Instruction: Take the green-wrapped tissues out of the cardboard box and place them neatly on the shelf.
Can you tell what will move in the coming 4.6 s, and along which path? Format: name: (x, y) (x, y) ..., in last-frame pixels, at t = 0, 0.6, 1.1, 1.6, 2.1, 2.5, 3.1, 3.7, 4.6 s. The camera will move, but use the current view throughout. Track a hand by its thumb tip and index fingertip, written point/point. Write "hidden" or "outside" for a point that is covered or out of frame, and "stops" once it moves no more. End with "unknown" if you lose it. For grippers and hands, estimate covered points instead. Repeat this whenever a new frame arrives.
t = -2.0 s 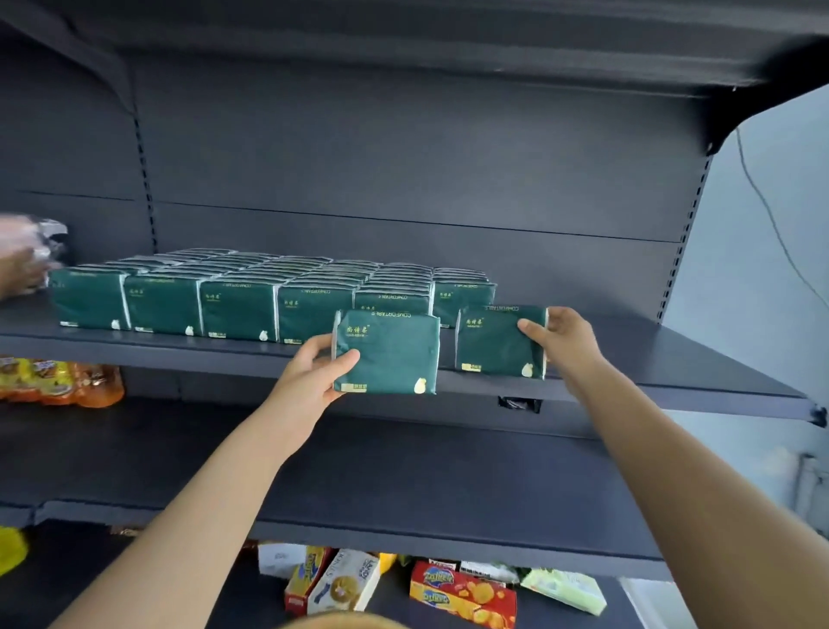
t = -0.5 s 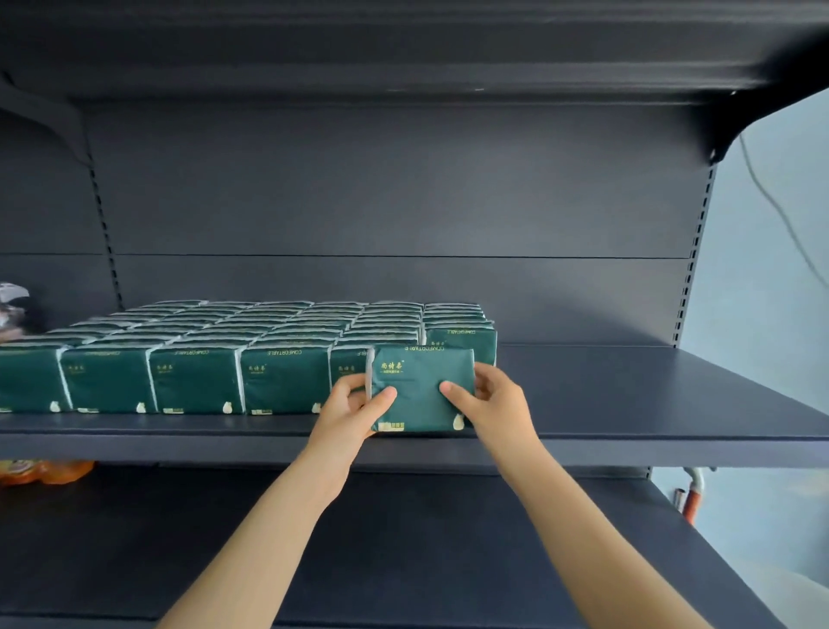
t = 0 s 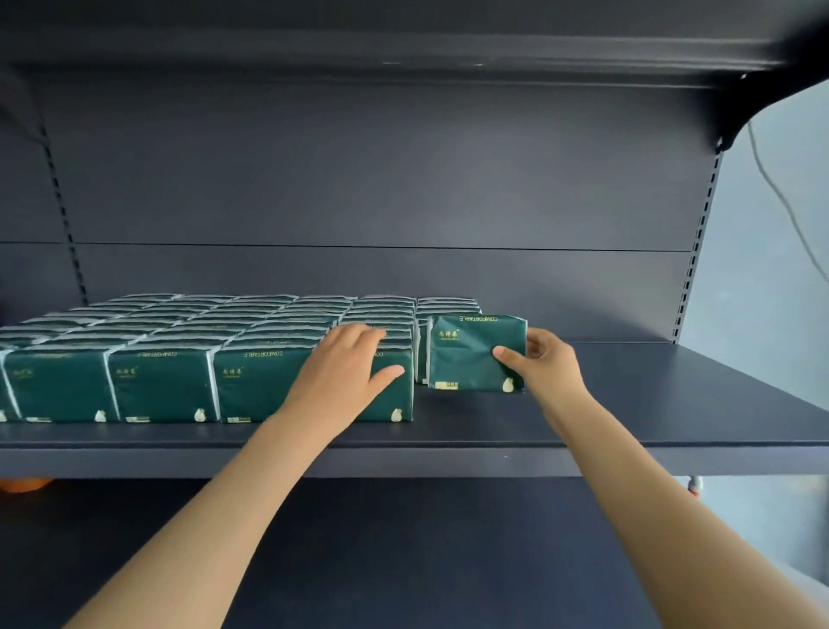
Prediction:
green tissue pack: (477, 353) (454, 359) stops
left hand: (403, 361)/(384, 320) (405, 382)/(396, 323) (402, 379)/(389, 332) (316, 470)/(293, 426) outside outside outside outside outside
right hand: (495, 348)/(506, 334) (468, 357)/(469, 352) (482, 363)/(497, 363) (461, 462)/(488, 427) outside outside outside outside outside

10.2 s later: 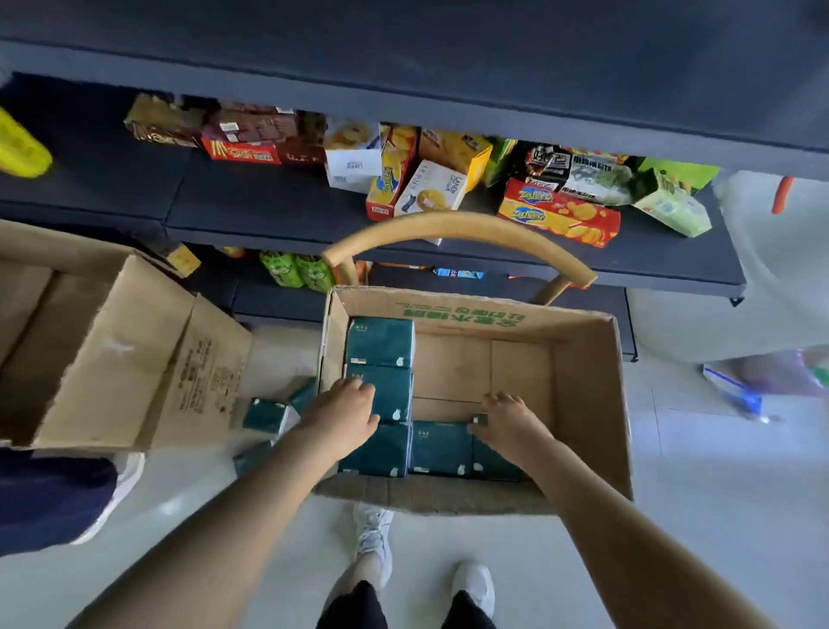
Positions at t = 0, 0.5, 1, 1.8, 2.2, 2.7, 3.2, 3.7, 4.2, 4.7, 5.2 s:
green tissue pack: (381, 392) (381, 392) (378, 391) (377, 394) (401, 353) (545, 146) hidden hidden hidden hidden hidden
green tissue pack: (440, 447) (436, 449) (467, 427) (481, 422) (516, 363) outside hidden hidden outside outside outside
left hand: (379, 407)/(369, 391) (386, 417)/(376, 402) (378, 411)/(386, 422) (380, 396)/(379, 411) (404, 372)/(377, 358) (500, 167)/(468, 109) unknown
right hand: (467, 421)/(484, 397) (437, 452)/(448, 423) (465, 426)/(485, 417) (477, 420)/(491, 415) (518, 353)/(527, 352) outside unknown

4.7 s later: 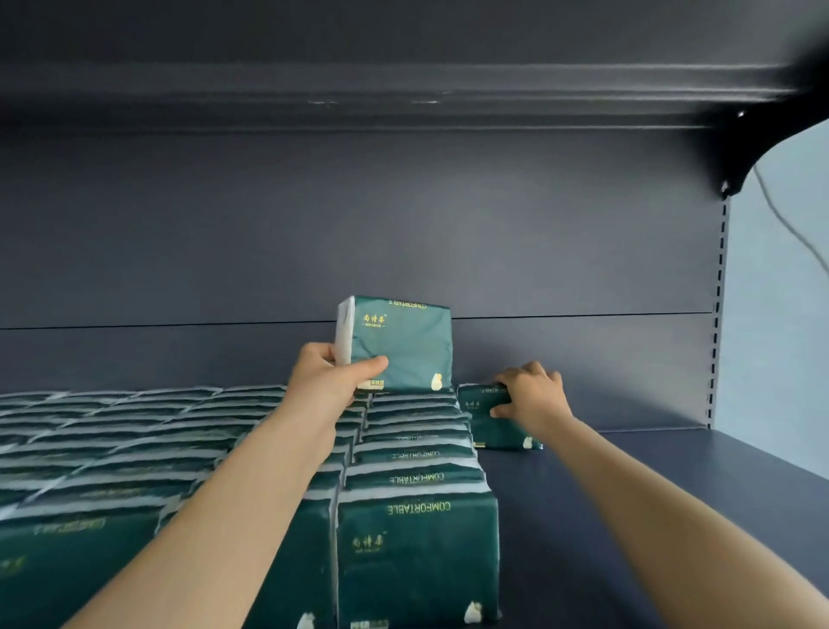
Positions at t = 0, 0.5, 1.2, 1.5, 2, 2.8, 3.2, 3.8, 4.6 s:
green tissue pack: (395, 344) (412, 350) (529, 388) (523, 425) (498, 416) (510, 429) stops
green tissue pack: (497, 416) (494, 414) (529, 448) hidden hidden hidden hidden hidden hidden
left hand: (385, 354)/(354, 348) (403, 362)/(377, 362) (473, 409)/(441, 388) (505, 501)/(419, 484) (505, 509)/(425, 491) (511, 476)/(435, 420) outside unknown
right hand: (489, 406)/(492, 373) (481, 397)/(496, 382) (552, 385)/(559, 364) (543, 420)/(552, 403) (503, 427)/(521, 414) (582, 437)/(600, 453) outside/(796, 540) unknown

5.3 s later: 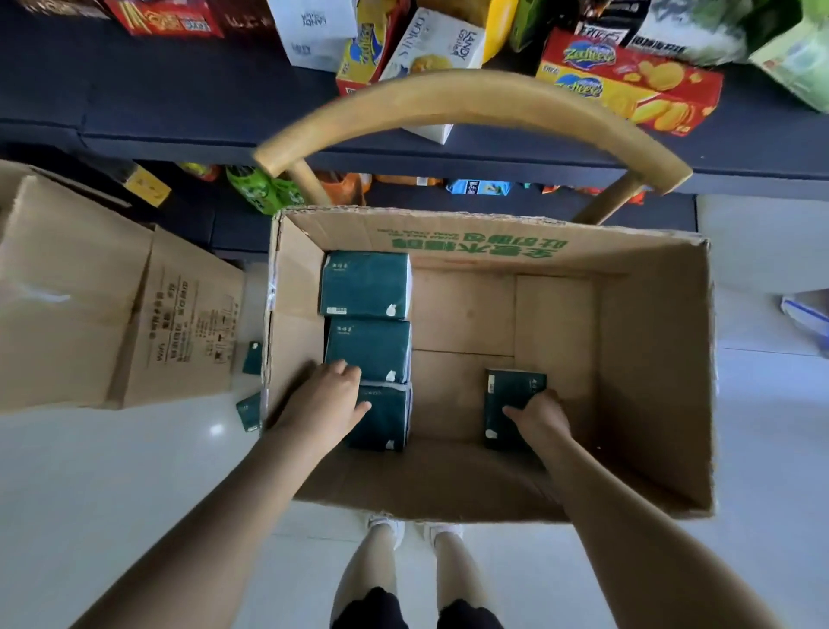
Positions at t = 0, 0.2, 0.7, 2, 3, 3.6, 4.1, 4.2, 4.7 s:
green tissue pack: (514, 409) (508, 407) (551, 386) hidden hidden hidden hidden hidden hidden
green tissue pack: (376, 416) (374, 416) (387, 395) hidden hidden hidden hidden hidden hidden
right hand: (507, 409)/(527, 406) (503, 405)/(525, 404) (552, 374)/(570, 379) unknown

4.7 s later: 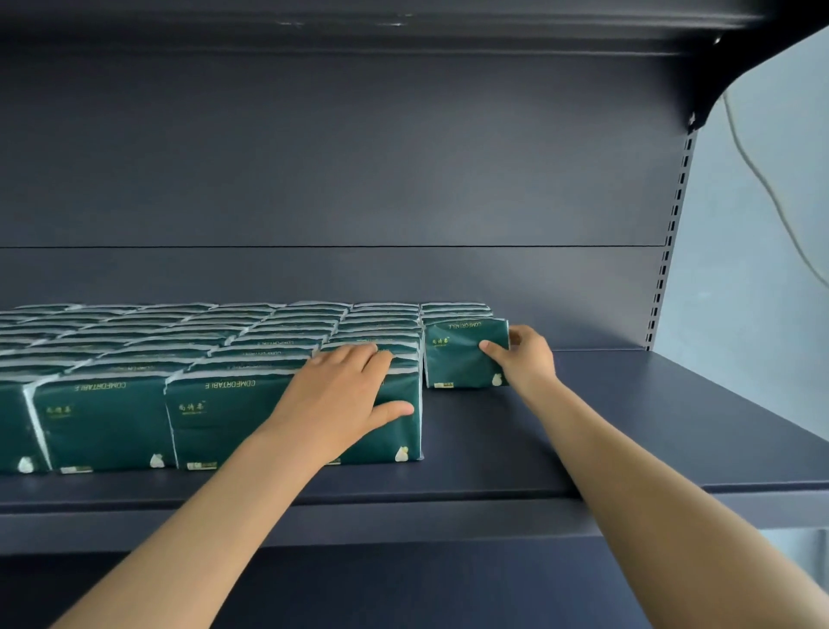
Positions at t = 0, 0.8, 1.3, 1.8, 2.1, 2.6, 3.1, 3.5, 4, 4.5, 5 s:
left hand: (408, 400)/(366, 386) (410, 389)/(386, 344) (220, 464)/(204, 423) unknown
right hand: (483, 341)/(495, 335) (488, 355)/(504, 373) (466, 437)/(500, 390) outside outside outside outside outside outside outside outside

